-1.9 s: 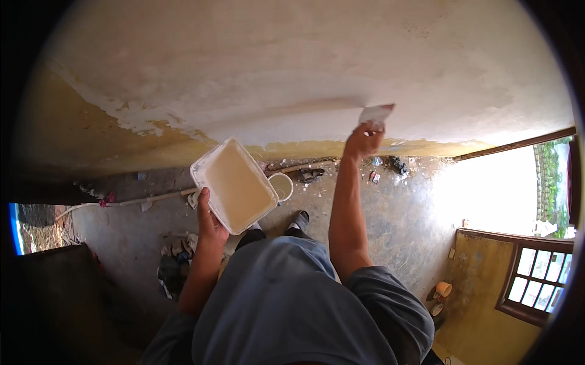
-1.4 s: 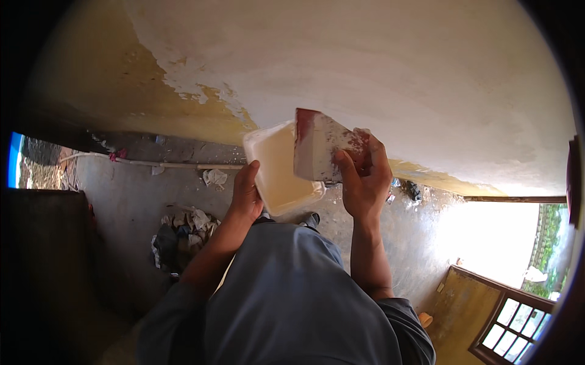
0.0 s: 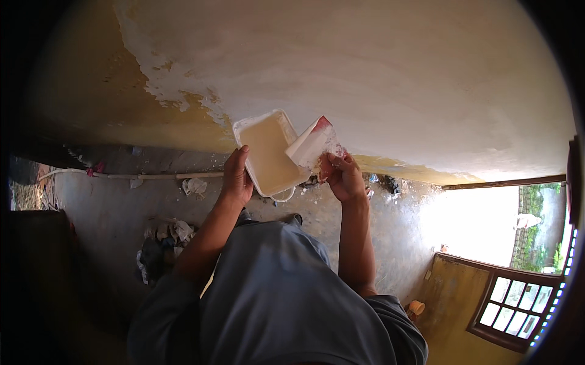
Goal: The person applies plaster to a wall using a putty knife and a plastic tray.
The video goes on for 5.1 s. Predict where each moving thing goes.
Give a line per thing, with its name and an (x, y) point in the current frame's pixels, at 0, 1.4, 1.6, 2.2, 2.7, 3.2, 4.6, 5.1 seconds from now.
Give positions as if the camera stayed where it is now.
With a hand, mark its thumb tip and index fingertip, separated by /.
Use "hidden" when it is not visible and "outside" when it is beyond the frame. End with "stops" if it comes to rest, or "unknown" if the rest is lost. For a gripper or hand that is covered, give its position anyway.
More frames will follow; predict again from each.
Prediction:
white plastic plaster tray: (271, 153) (263, 166) (262, 168) (259, 170) (252, 170) stops
plaster-covered red putty knife: (315, 146) (351, 122) (384, 91) (406, 105) (387, 131) (396, 145) (388, 131) (363, 148)
left hand: (246, 147)/(254, 142) (237, 161)/(245, 154) (237, 164)/(245, 158) (234, 166)/(241, 157) (226, 167)/(234, 159) stops
right hand: (331, 156)/(328, 149) (356, 121)/(355, 120) (397, 88)/(392, 88) (413, 103)/(409, 103) (375, 141)/(383, 136) (388, 152)/(393, 147) (377, 136)/(385, 135) (351, 151)/(364, 147)

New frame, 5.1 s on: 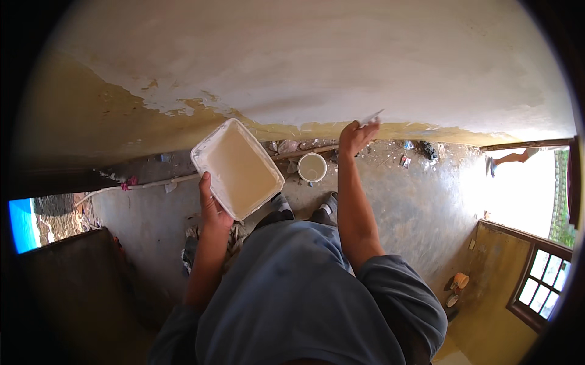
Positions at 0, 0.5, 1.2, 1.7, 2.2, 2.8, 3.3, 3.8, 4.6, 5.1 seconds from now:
white plastic plaster tray: (237, 170) (232, 170) (240, 166) (242, 165) (298, 156) (326, 148) (330, 147) (310, 140) (273, 157) (271, 161)
plaster-covered red putty knife: (371, 118) (303, 137) (309, 127) (239, 97) (338, 133) (330, 149) (330, 149) (373, 116) (411, 92) (404, 106)
left hand: (205, 174)/(219, 162) (201, 176)/(215, 162) (206, 170)/(222, 155) (206, 168)/(224, 153) (269, 146)/(285, 141) (304, 137)/(315, 134) (309, 134)/(319, 130) (279, 131)/(292, 124) (243, 157)/(256, 144) (240, 162)/(253, 150)
right hand: (357, 123)/(373, 116) (300, 145)/(301, 138) (305, 136)/(310, 123) (251, 119)/(252, 106) (363, 123)/(371, 102) (345, 139)/(350, 112) (345, 138)/(347, 115) (391, 126)/(388, 116) (420, 91)/(419, 91) (402, 114)/(405, 112)

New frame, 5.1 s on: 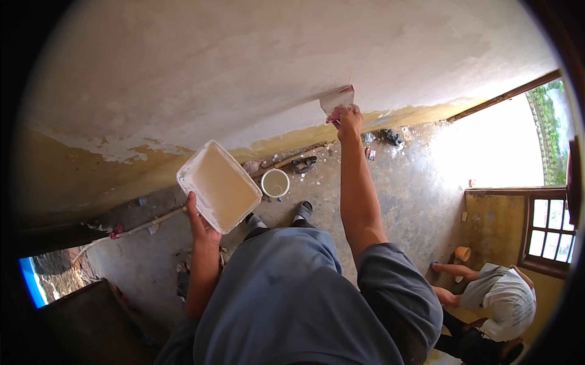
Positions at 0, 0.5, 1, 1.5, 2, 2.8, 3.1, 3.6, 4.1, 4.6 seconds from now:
white plastic plaster tray: (218, 186) (221, 186) (218, 188) (222, 192) (219, 191) (252, 175) (255, 172) (251, 173) stops
plaster-covered red putty knife: (337, 101) (366, 85) (278, 88) (344, 83) (249, 126) (258, 168) (271, 157) (245, 158) (232, 171) (250, 152)
left hand: (190, 193)/(203, 180) (193, 191)/(205, 178) (189, 191)/(204, 178) (191, 195)/(208, 182) (188, 196)/(205, 182) (226, 170)/(241, 160) stops
right hand: (338, 109)/(340, 106) (368, 92)/(369, 86) (262, 104)/(280, 90) (342, 95)/(348, 85) (262, 144)/(263, 127) (260, 162)/(269, 146) (274, 149)/(273, 129) (252, 158)/(249, 136) (238, 175)/(236, 152) (258, 161)/(253, 142)

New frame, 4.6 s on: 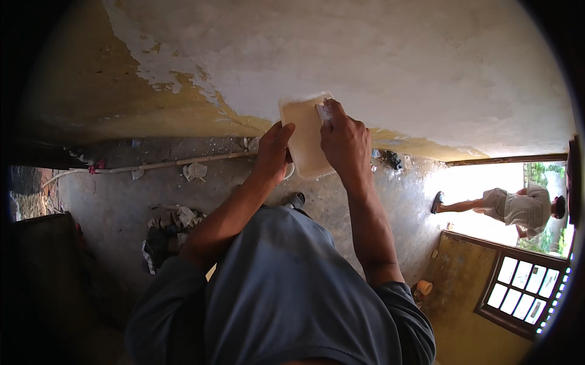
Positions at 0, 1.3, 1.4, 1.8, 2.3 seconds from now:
white plastic plaster tray: (308, 137) (306, 131) (305, 128) (300, 129) (279, 141)
plaster-covered red putty knife: (324, 113) (336, 125) (338, 126) (380, 117) (418, 99)
left hand: (291, 123)/(299, 121) (284, 117)/(292, 119) (283, 113)/(291, 114) (278, 117)/(285, 116) (258, 130)/(263, 127)
right hand: (330, 123)/(330, 106) (344, 118)/(346, 115) (351, 122)/(351, 121) (387, 127)/(387, 126) (425, 98)/(425, 98)

